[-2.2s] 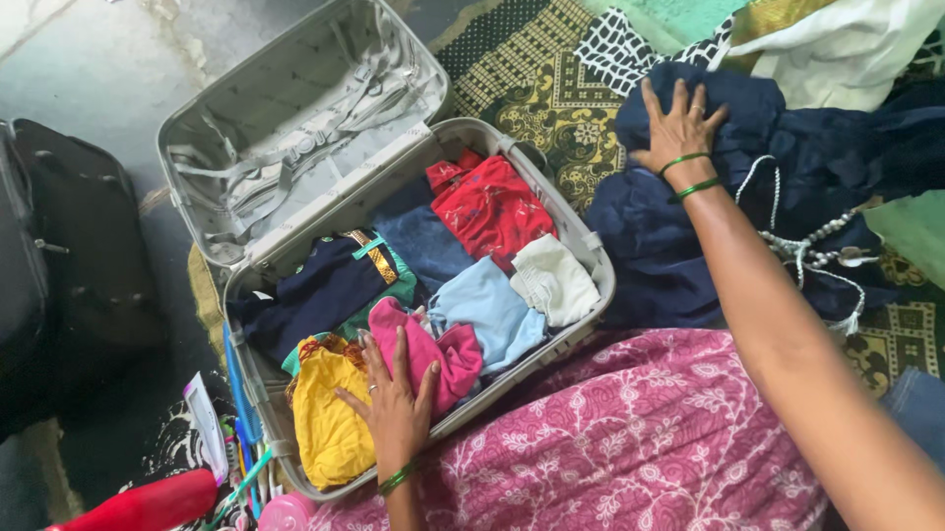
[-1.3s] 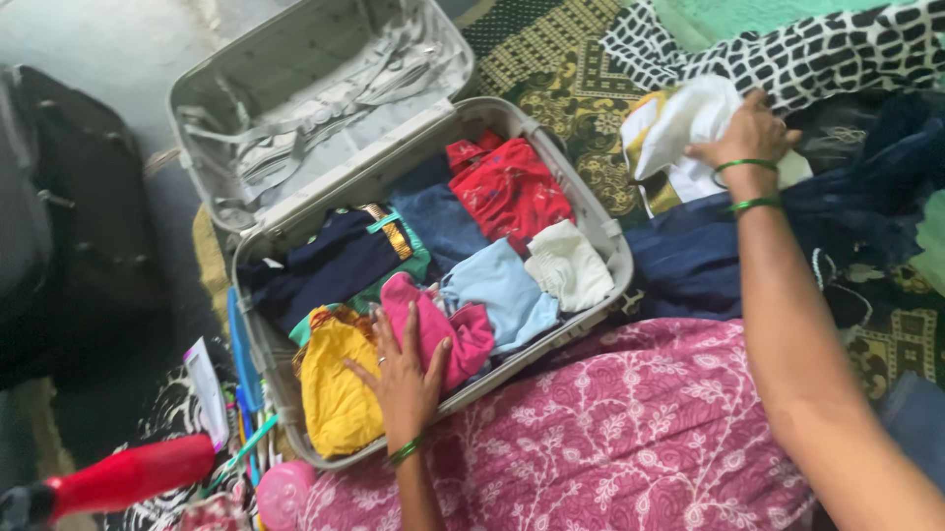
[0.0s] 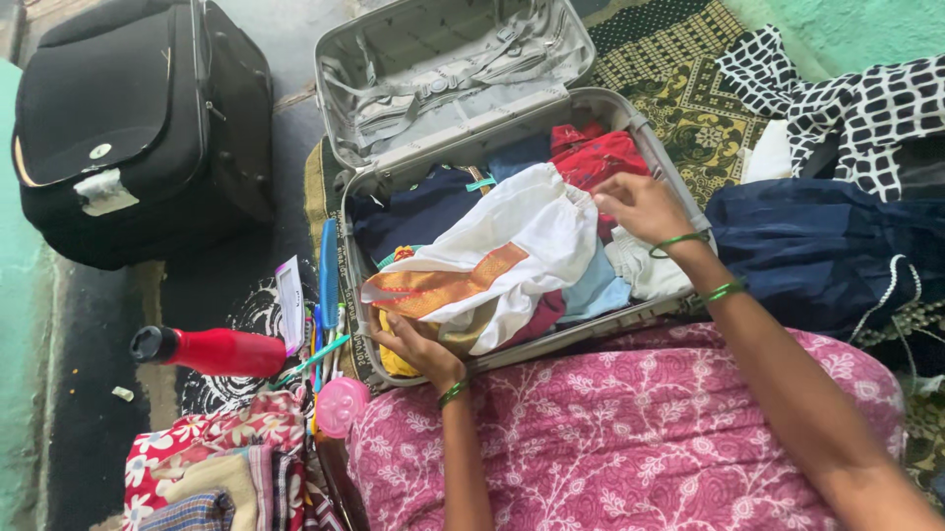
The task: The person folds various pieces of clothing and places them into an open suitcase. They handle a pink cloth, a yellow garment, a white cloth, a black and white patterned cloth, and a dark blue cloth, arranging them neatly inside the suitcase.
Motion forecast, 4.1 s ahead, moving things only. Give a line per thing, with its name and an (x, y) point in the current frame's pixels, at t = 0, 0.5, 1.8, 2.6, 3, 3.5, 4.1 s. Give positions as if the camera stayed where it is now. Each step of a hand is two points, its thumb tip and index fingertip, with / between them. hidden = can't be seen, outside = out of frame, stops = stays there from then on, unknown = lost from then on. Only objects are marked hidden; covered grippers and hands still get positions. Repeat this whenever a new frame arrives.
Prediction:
white garment with gold border: (495, 258) (494, 258) (490, 260) (515, 246) (574, 197) (613, 151) (620, 159)
left hand: (389, 317)/(376, 301) (418, 304)/(385, 301) (421, 304)/(386, 303) (476, 325)/(432, 299) (521, 331)/(511, 328) (568, 286)/(572, 278) (452, 259)/(488, 248)
right hand: (594, 201)/(594, 194) (560, 239)/(564, 230) (631, 156)/(639, 164) (588, 177)/(581, 174) (653, 120)/(634, 99) (690, 119)/(662, 78) (716, 119)/(680, 86)

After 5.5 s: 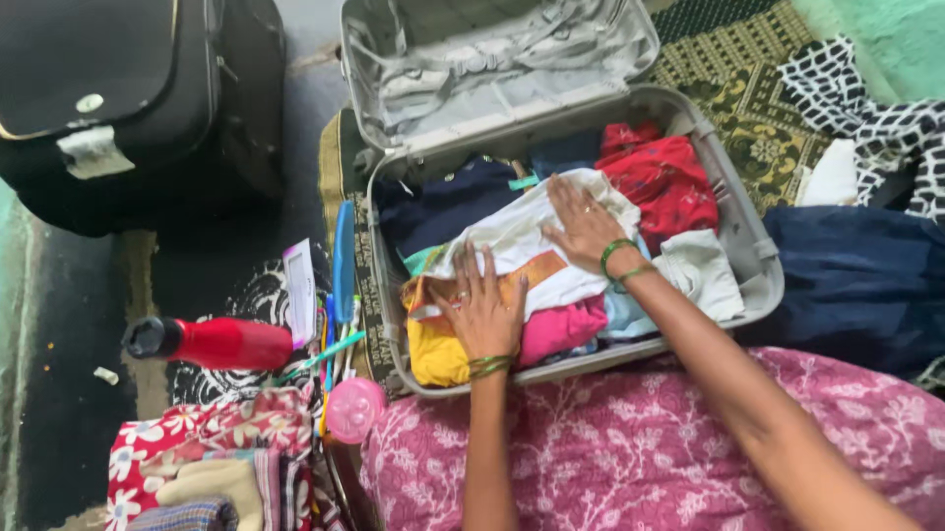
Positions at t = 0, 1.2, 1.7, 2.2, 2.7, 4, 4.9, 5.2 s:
white garment with gold border: (517, 243) (503, 236) (434, 264) (436, 267) (454, 268) (617, 177) (617, 187) (606, 182)
left hand: (521, 283)/(484, 248) (452, 283)/(478, 254) (425, 299)/(438, 283) (444, 296)/(418, 266) (450, 300)/(427, 270) (613, 199)/(599, 158) (606, 244)/(569, 185) (601, 241)/(566, 186)
right hand: (546, 234)/(553, 188) (528, 258)/(546, 221) (455, 299)/(445, 258) (450, 296)/(438, 264) (466, 271)/(494, 253) (613, 187)/(625, 143) (640, 235)/(650, 161) (630, 234)/(640, 155)

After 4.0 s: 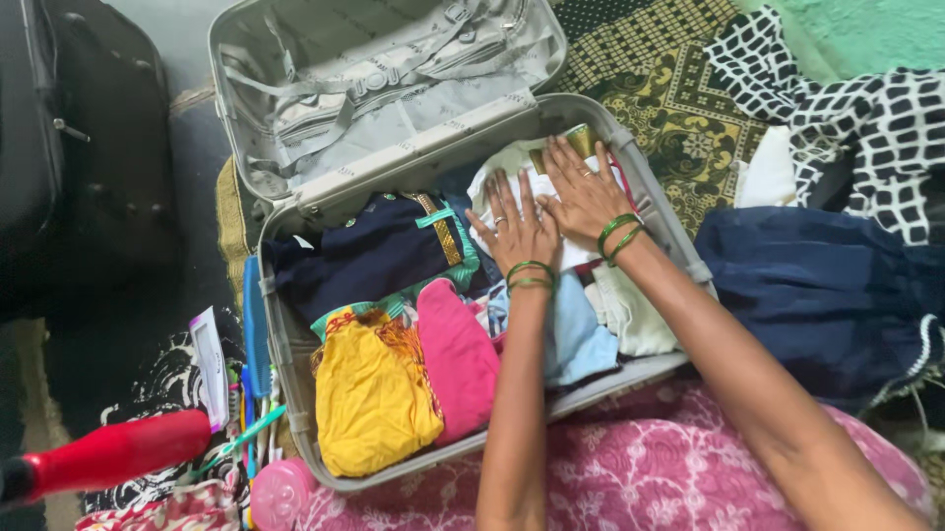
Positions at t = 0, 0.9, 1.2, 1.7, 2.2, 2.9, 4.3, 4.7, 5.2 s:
white garment with gold border: (539, 192) (542, 206) (538, 198) (546, 170) stops
black and white patterned garment: (842, 125) (842, 125) (842, 125) (842, 125) (911, 102) (903, 104) (561, 244) (573, 216) (516, 181)
left hand: (541, 211)/(521, 171) (542, 259)/(494, 201) (537, 255)/(493, 201) (616, 286)/(588, 233) (616, 299)/(591, 242) (619, 299)/(592, 241) (459, 277)/(492, 250) (540, 291)/(528, 273) (345, 258)/(334, 234)
right hand: (540, 199)/(546, 150) (575, 245)/(575, 166) (568, 241)/(566, 158) (622, 249)/(608, 217) (778, 170)/(784, 148) (718, 182)/(701, 170) (631, 185)/(612, 158) (683, 179)/(662, 149) (739, 134)/(759, 94)

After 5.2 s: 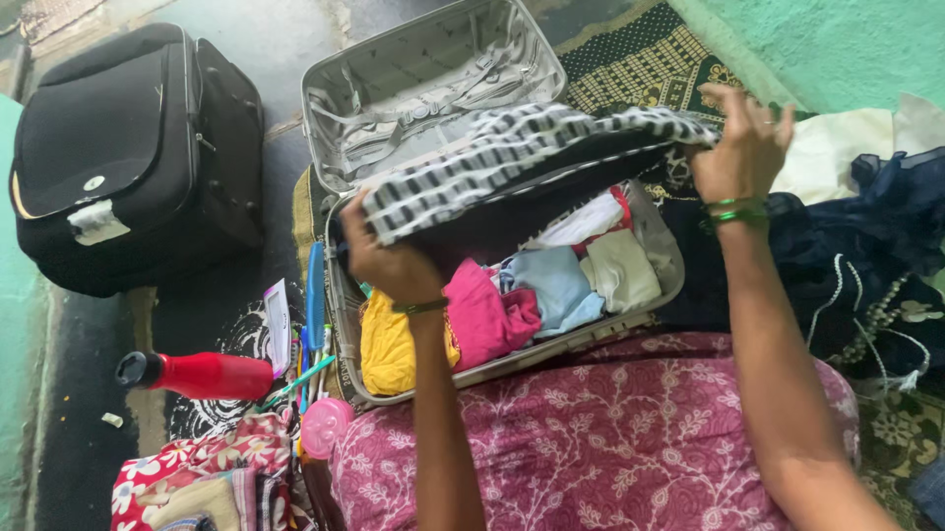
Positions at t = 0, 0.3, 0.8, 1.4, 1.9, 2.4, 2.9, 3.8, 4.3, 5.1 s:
black and white patterned garment: (517, 170) (519, 236) (523, 255) (523, 253) (523, 254) (522, 257) (532, 261) (551, 254) (541, 110) (459, 269)
left hand: (383, 211)/(377, 194) (319, 300)/(318, 282) (478, 255)/(467, 220) (474, 229)/(465, 220) (446, 200)/(440, 196) (412, 239)/(414, 234) (476, 261)/(454, 254) (488, 265)/(502, 240) (434, 104)/(401, 77) (378, 331)/(378, 345)
right hand: (697, 130)/(707, 98) (652, 143)/(652, 140) (576, 207)/(583, 198) (592, 195)/(585, 179) (622, 215)/(610, 164) (654, 177)/(654, 156) (628, 207)/(593, 179) (623, 169)/(622, 146) (641, 49)/(643, 26) (418, 131)/(404, 120)

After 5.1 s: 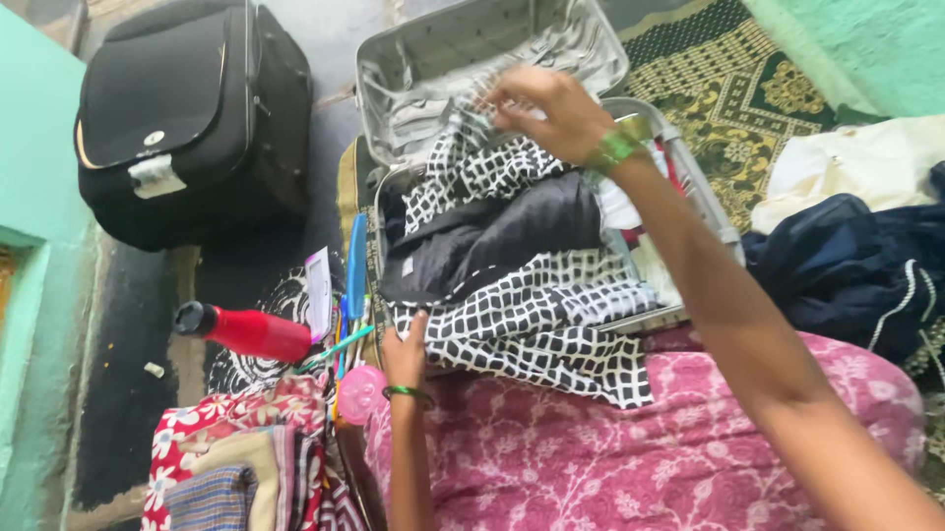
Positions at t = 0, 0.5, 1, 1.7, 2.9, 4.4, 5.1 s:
black and white patterned garment: (509, 258) (510, 255) (513, 251) (518, 261) (534, 271) (528, 267) (518, 215)
left hand: (420, 313)/(417, 327) (421, 324)/(409, 341) (413, 314)/(379, 320) (411, 204)/(423, 184) (482, 272)/(448, 239) (534, 377)/(546, 367) (425, 203)/(407, 206)
right hand: (491, 116)/(479, 104) (581, 281)/(609, 235) (625, 246)/(645, 221) (604, 138)/(589, 129) (575, 186)/(583, 153) (673, 288)/(669, 287) (612, 155)/(626, 150)

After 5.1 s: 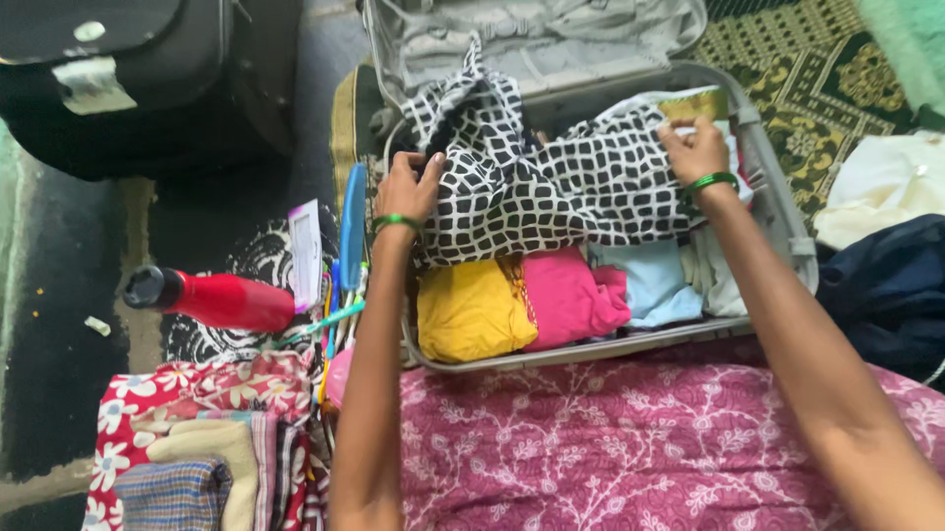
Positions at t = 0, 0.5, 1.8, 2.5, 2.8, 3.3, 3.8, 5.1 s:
black and white patterned garment: (539, 184) (537, 183) (568, 272) (579, 263) (570, 270) (583, 270) (589, 269) (651, 224)
left hand: (441, 160)/(416, 161) (471, 201)/(423, 211) (494, 289)/(446, 264) (495, 285)/(445, 262) (523, 299)/(444, 259) (496, 307)/(477, 280) (487, 309)/(462, 286) (635, 226)/(544, 216)
right hand: (659, 128)/(673, 124) (662, 199)/(711, 191) (547, 112)/(538, 109) (494, 172)/(515, 107) (545, 111)/(564, 36) (667, 258)/(704, 205) (540, 382)/(544, 259) (651, 253)/(655, 246)

